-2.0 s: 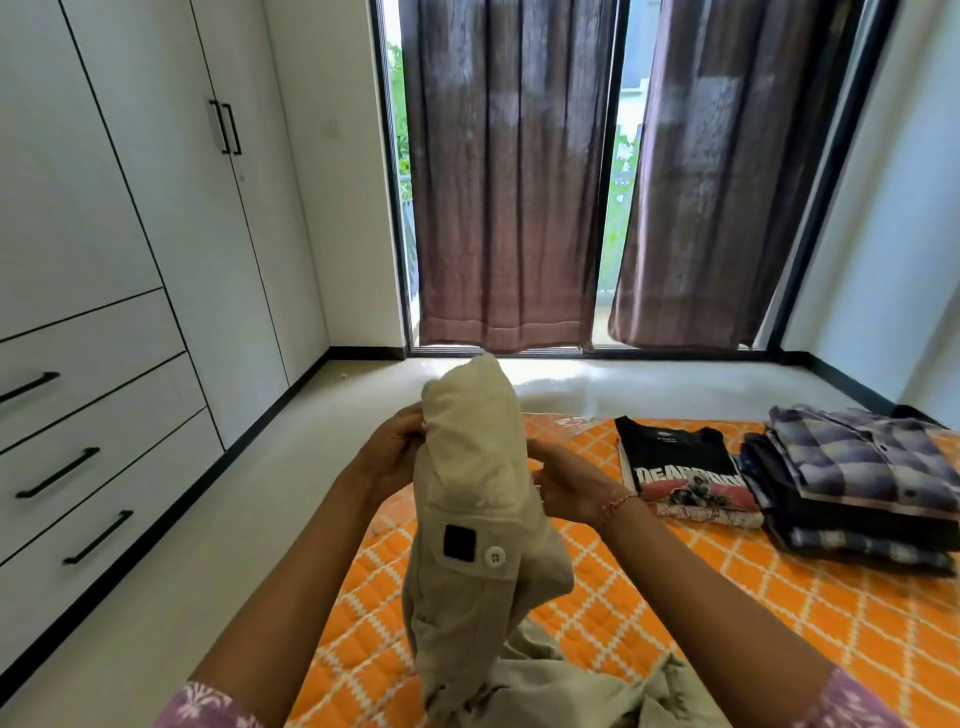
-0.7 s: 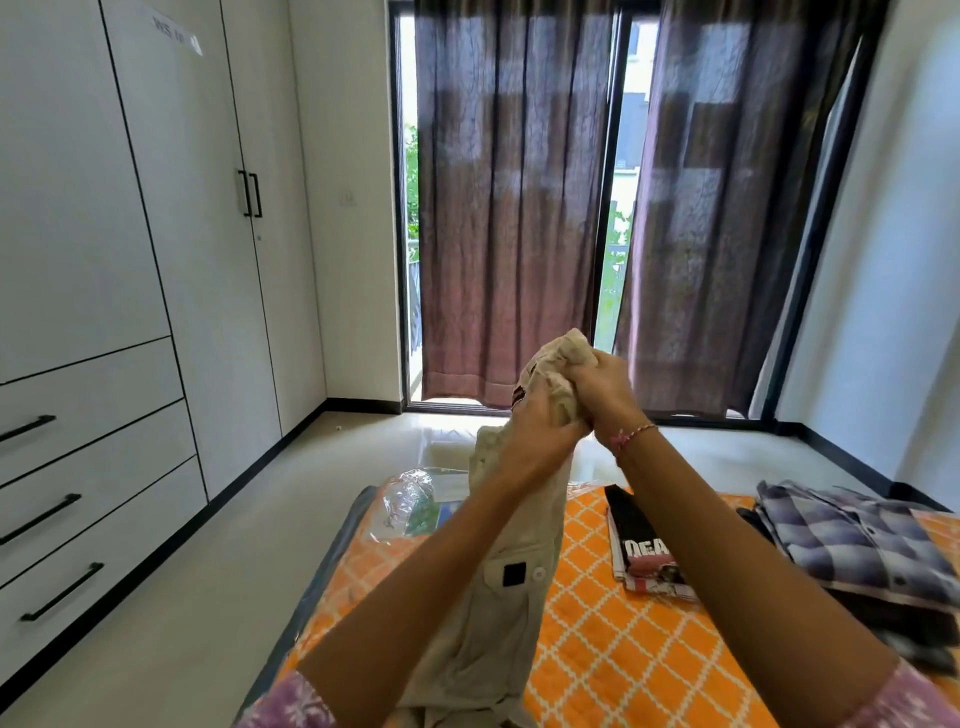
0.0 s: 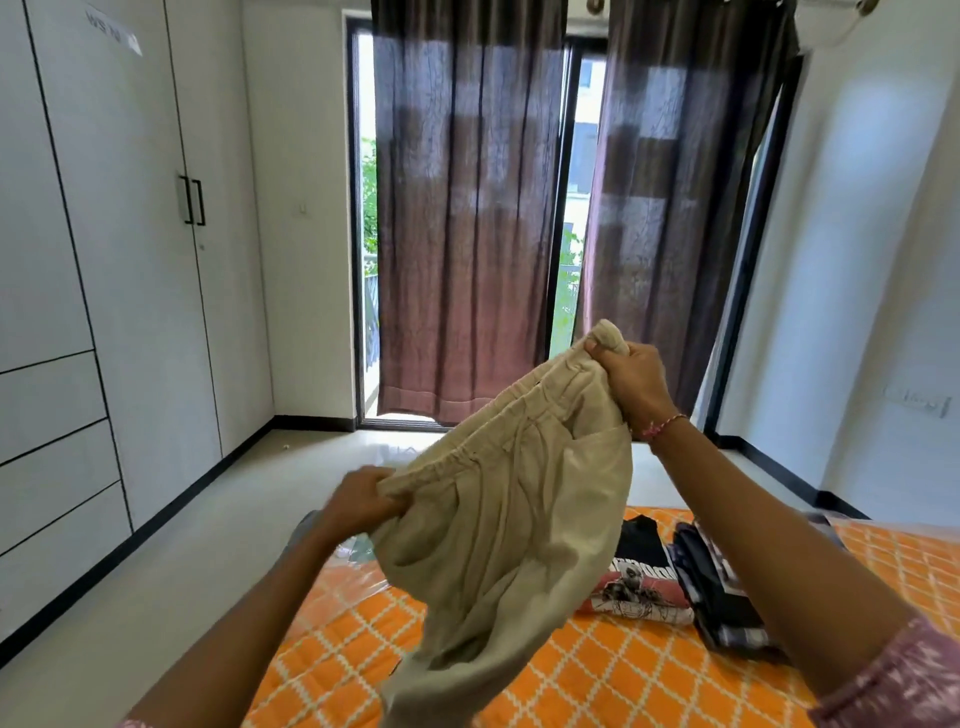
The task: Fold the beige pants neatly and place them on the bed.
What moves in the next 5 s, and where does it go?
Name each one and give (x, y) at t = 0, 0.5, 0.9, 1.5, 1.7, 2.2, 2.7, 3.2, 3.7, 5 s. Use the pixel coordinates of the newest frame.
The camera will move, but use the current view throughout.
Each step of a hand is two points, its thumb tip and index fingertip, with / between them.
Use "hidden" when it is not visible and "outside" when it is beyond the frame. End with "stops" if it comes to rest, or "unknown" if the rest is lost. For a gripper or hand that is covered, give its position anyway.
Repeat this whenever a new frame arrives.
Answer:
beige pants: (510, 525) (475, 486) (475, 463) (467, 490) (452, 497) (509, 499) (484, 514) (439, 543) (449, 513) (456, 499)
left hand: (414, 499)/(403, 508) (327, 336)/(329, 338) (357, 307)/(351, 328) (453, 307)/(436, 301) (413, 331)/(426, 315) (402, 406)/(408, 396) (428, 445)/(437, 440) (373, 422)/(379, 414) (369, 442)/(387, 446) (375, 367)/(390, 352)
right hand: (582, 344)/(582, 362) (602, 312)/(593, 320) (599, 309)/(610, 337) (466, 324)/(453, 309) (503, 348)/(515, 337) (489, 345)/(494, 353) (534, 356)/(539, 362) (498, 481)/(470, 492) (486, 383)/(477, 388) (512, 349)/(513, 359)

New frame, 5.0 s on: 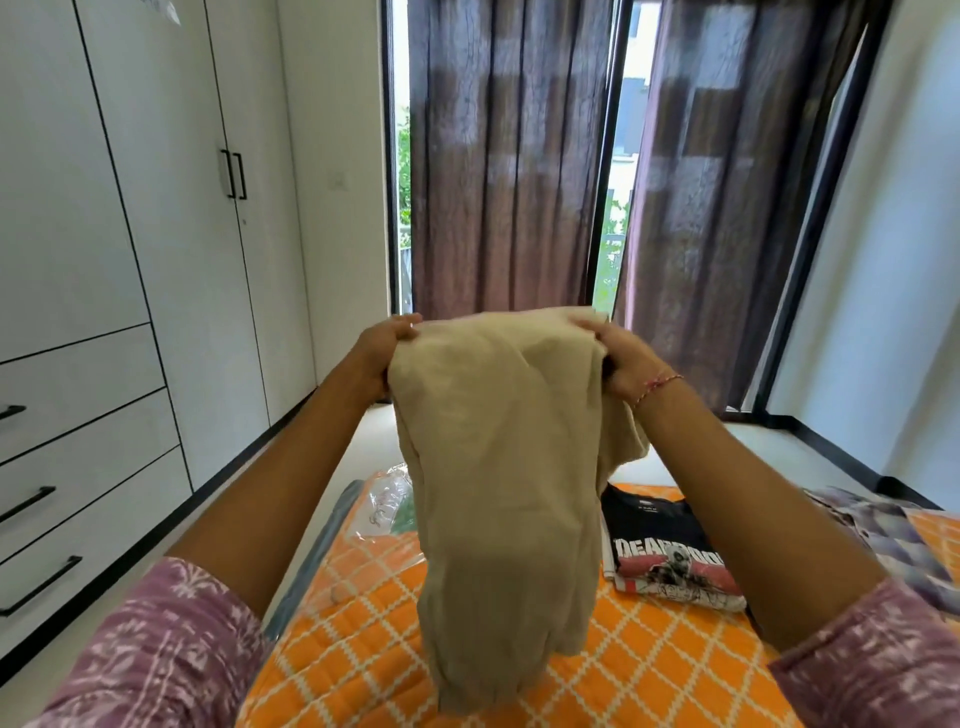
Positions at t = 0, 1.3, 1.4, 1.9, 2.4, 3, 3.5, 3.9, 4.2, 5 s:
beige pants: (502, 480) (504, 466) (504, 467) (502, 461) (504, 451) (536, 474) (538, 503) (490, 521) (463, 502) (486, 605)
left hand: (418, 342)/(434, 326) (451, 327)/(454, 310) (449, 336)/(453, 312) (435, 325)/(431, 307) (436, 301)/(432, 285) (583, 339)/(531, 303) (503, 307)/(513, 318) (435, 323)/(424, 355) (414, 318)/(401, 336) outside
right hand: (562, 324)/(564, 335) (580, 318)/(571, 310) (581, 318)/(572, 311) (568, 327)/(565, 321) (578, 331)/(575, 316) (534, 284)/(549, 300) (578, 355)/(575, 335) (581, 391)/(591, 392) (530, 345)/(536, 358) outside

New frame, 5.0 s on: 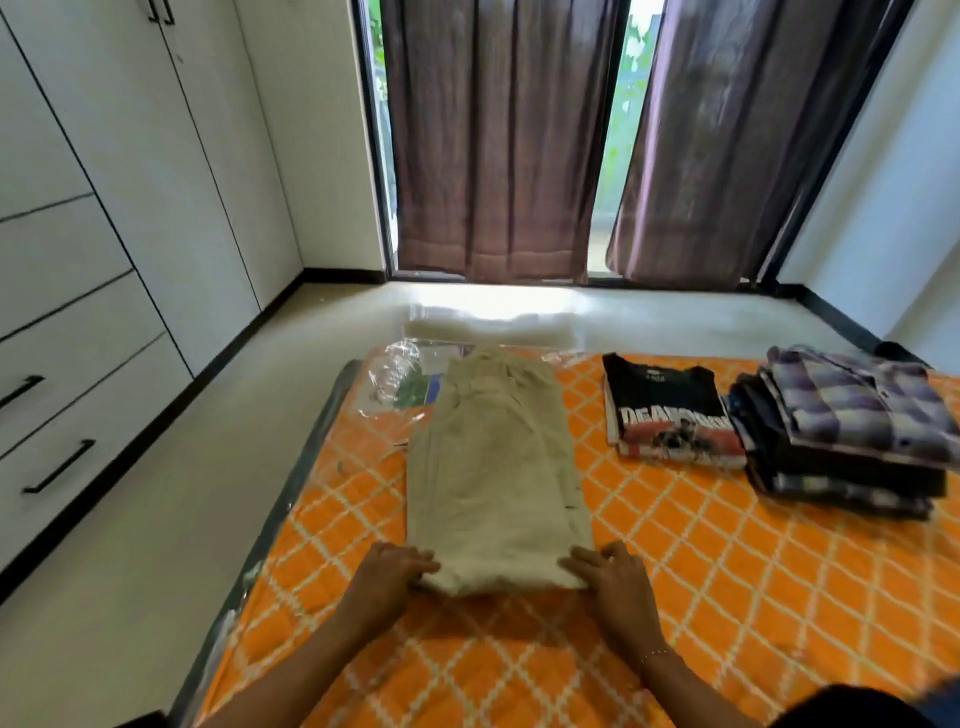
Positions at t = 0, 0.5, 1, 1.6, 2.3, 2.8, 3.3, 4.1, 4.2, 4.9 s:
beige pants: (495, 477) (501, 563) (501, 542) (488, 507) (503, 518) (506, 519) (506, 522) (497, 538) (501, 525) (516, 569)
left hand: (427, 644)/(436, 610) (459, 630)/(453, 616) (463, 485)/(463, 482) (440, 425)/(444, 420) (468, 431)/(458, 427) (486, 412)/(472, 414) (495, 447)/(495, 419) (467, 675)/(471, 613) (459, 644)/(460, 617) (443, 552)/(444, 533)
right hand: (576, 619)/(557, 585) (602, 647)/(570, 639) (524, 477)/(529, 482) (504, 424)/(501, 418) (533, 438)/(535, 427) (531, 404)/(527, 415) (513, 440)/(521, 414) (539, 690)/(537, 611) (549, 653)/(545, 625) (594, 571)/(570, 548)

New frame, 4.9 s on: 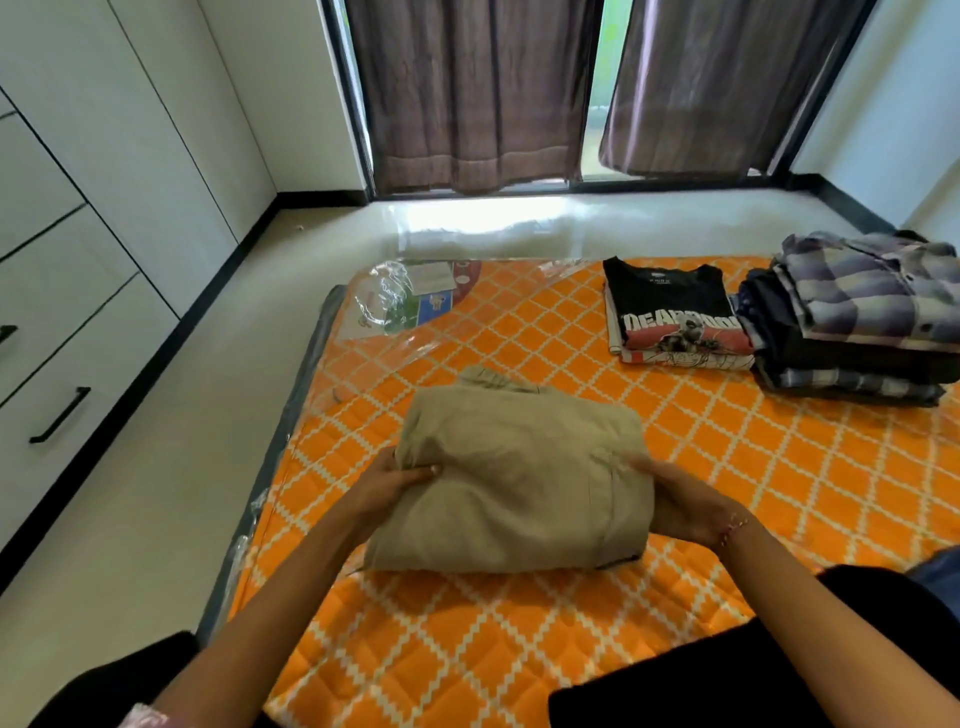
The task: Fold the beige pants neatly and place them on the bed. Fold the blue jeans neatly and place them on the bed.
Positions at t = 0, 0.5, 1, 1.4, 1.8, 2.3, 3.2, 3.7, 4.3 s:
beige pants: (518, 477) (502, 420) (495, 434) (504, 447) (521, 366) (528, 285) (601, 311) stops
blue jeans: (942, 578) (942, 578) (942, 578) (942, 578) (942, 578) (942, 578) (942, 578) outside (809, 466)
left hand: (443, 466)/(442, 448) (489, 420)/(465, 376) (483, 451)/(460, 406) (450, 470)/(434, 462) (481, 402)/(462, 380) (483, 335)/(476, 313) (832, 462)/(813, 390) outside/(927, 507) (685, 390)/(697, 382)
right hand: (598, 473)/(573, 453) (524, 422)/(545, 378) (520, 446)/(546, 403) (566, 463)/(584, 459) (574, 393)/(579, 381) (569, 320)/(578, 292) outside outside (816, 489)/(870, 407)

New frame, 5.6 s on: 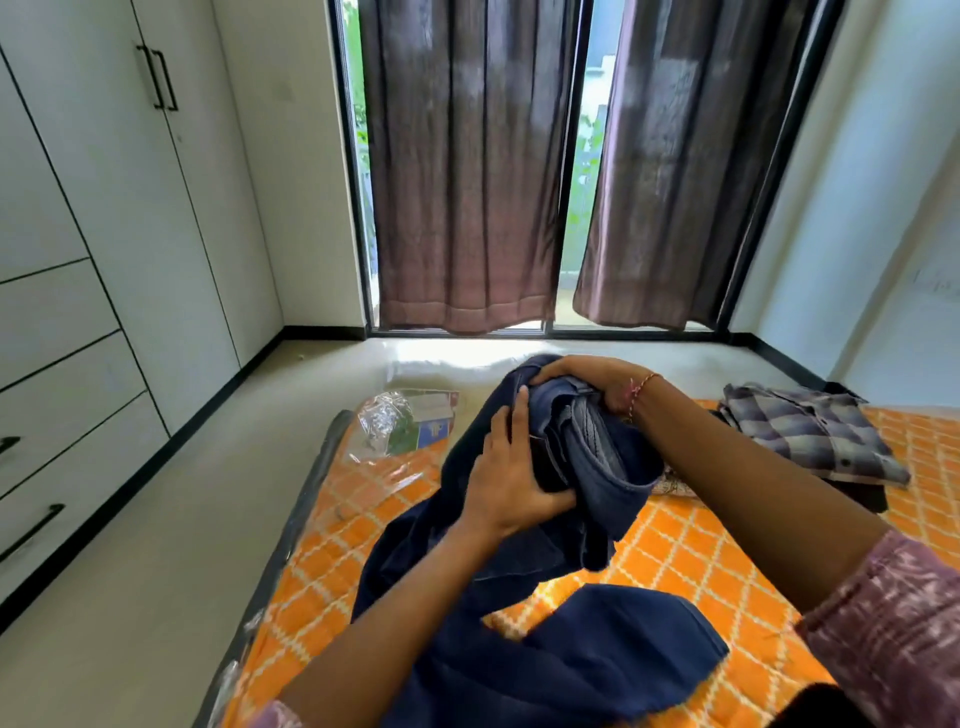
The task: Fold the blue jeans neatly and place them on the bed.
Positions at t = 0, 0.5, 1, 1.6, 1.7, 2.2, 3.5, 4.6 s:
blue jeans: (518, 548) (535, 495) (545, 492) (534, 486) (536, 498) (544, 353) (553, 392) (545, 396)
left hand: (584, 487)/(522, 383) (509, 368)/(498, 366) (541, 396)/(497, 342) (451, 472)/(430, 447) (441, 476)/(420, 470) (381, 213)/(374, 206) (528, 156)/(562, 168) (537, 283)/(502, 274)
right hand: (528, 383)/(531, 400) (559, 369)/(569, 335) (580, 341)/(565, 324) (605, 299)/(578, 294) (620, 307)/(598, 303) (688, 221)/(692, 199) (518, 169)/(507, 172) (586, 203)/(579, 189)

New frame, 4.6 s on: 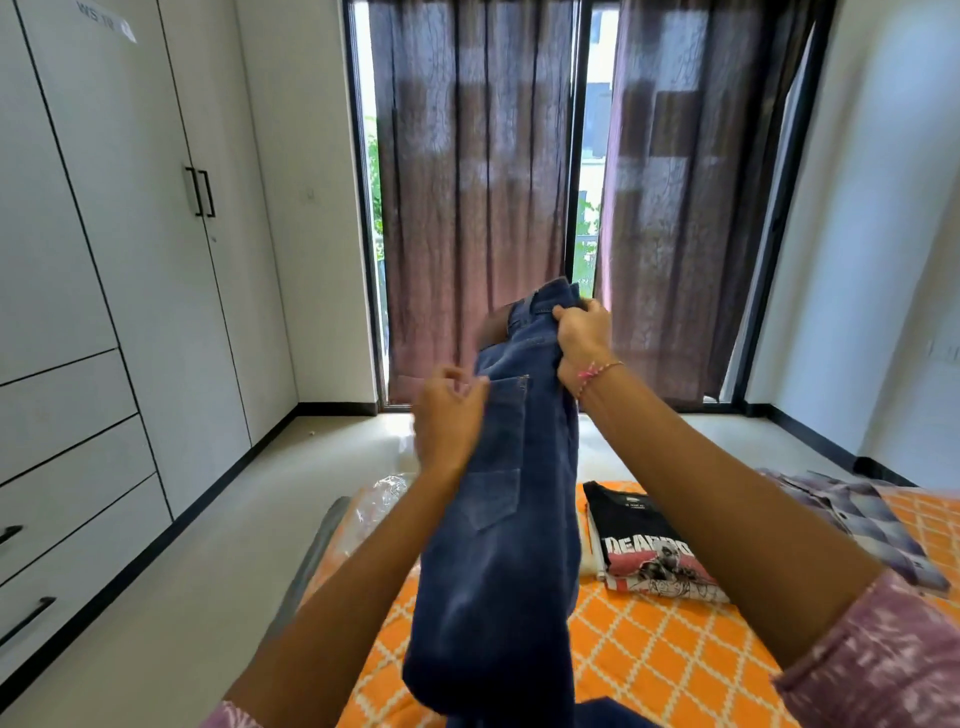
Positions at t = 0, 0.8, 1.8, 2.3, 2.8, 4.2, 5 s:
blue jeans: (502, 518) (492, 504) (487, 439) (487, 460) (505, 447) (534, 472) (529, 474)
left hand: (509, 389)/(476, 378) (489, 364)/(503, 382) (398, 348)/(411, 360) (420, 348)/(420, 347) (406, 312)/(405, 315) (509, 344)/(519, 363) unknown
right hand: (555, 312)/(548, 299) (520, 287)/(524, 267) (530, 273)/(524, 284) (527, 330)/(529, 329) (550, 269)/(544, 278) (563, 291)/(556, 309) (578, 320)/(574, 325)

